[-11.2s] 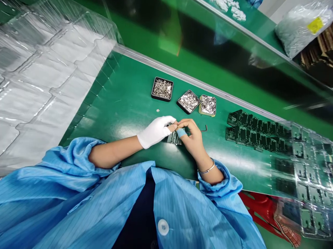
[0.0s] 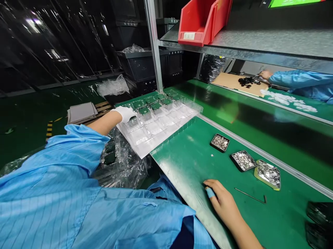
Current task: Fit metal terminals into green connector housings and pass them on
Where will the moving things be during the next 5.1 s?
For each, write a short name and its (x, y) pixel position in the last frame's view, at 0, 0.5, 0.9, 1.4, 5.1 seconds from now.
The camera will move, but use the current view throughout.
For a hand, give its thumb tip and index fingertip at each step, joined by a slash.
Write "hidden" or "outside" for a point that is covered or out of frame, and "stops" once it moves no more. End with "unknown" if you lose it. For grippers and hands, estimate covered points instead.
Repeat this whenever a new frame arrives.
green connector housing: (132, 116) (145, 118) (221, 180) (223, 178) (225, 188)
left hand: (129, 120)/(137, 116) (139, 121)/(152, 121) (208, 168)/(202, 176) (209, 156)/(209, 158) (233, 168)/(226, 168)
right hand: (213, 194)/(202, 185) (213, 186)/(204, 178) (220, 188)/(222, 168) (219, 189)/(221, 170) (235, 176)/(235, 171)

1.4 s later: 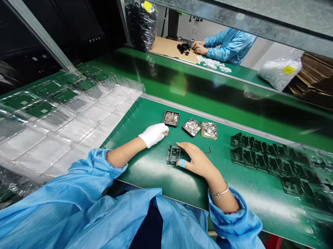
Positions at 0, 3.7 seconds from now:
green connector housing: (174, 155) (180, 160)
left hand: (165, 135)/(166, 137) (184, 139)/(180, 141)
right hand: (177, 162)/(175, 145) (187, 145)/(186, 141)

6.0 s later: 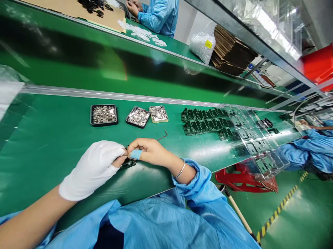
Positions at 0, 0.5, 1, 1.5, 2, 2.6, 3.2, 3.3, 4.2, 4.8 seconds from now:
green connector housing: (127, 162) (122, 154) (119, 157) (117, 158) (115, 157) (118, 162) (114, 165) (112, 167) (108, 166) (108, 166)
small metal terminal: hidden hidden hidden hidden hidden hidden hidden hidden (129, 130) (119, 148)
left hand: (125, 153)/(120, 160) (125, 163)/(124, 142) (125, 161)/(126, 146) (125, 160)/(127, 148) (122, 151)/(127, 147) (123, 153)/(126, 149) (121, 154)/(120, 154) (120, 153)/(120, 152) (111, 140)/(116, 138) (118, 149)/(119, 151)
right hand: (128, 155)/(128, 154) (139, 143)/(138, 144) (132, 152)/(128, 154) (133, 150)/(128, 152) (131, 154)/(126, 154) (137, 155)/(126, 149) (134, 156)/(124, 154) (131, 151)/(123, 150) (129, 129)/(129, 130) (123, 149)/(121, 150)

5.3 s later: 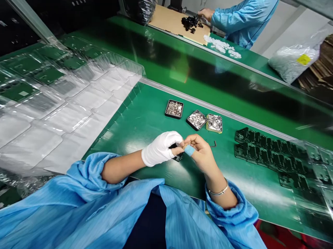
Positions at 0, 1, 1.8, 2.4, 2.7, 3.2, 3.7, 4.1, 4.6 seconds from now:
green connector housing: (177, 154) (178, 148) (174, 152) (178, 148) (183, 145) (183, 146) (183, 147) (185, 145) (186, 145)
thin L-shaped hex key: (212, 146) (212, 146) (212, 146) (212, 146) (204, 148) (195, 147) (193, 148) (203, 147) (217, 145)
left hand: (186, 148)/(182, 148) (177, 155)/(181, 142) (175, 143)/(177, 144) (178, 142)/(180, 137) (177, 150)/(182, 135) (176, 152)/(181, 138) (176, 153)/(181, 139) (178, 151)/(182, 138) (181, 153)/(185, 137)
right hand: (182, 146)/(184, 144) (188, 145)/(187, 147) (185, 150)/(179, 148) (190, 145)/(185, 143) (204, 147)/(199, 144) (198, 151)/(191, 149) (198, 155)/(191, 152) (198, 149)/(195, 149) (194, 152)/(190, 150)

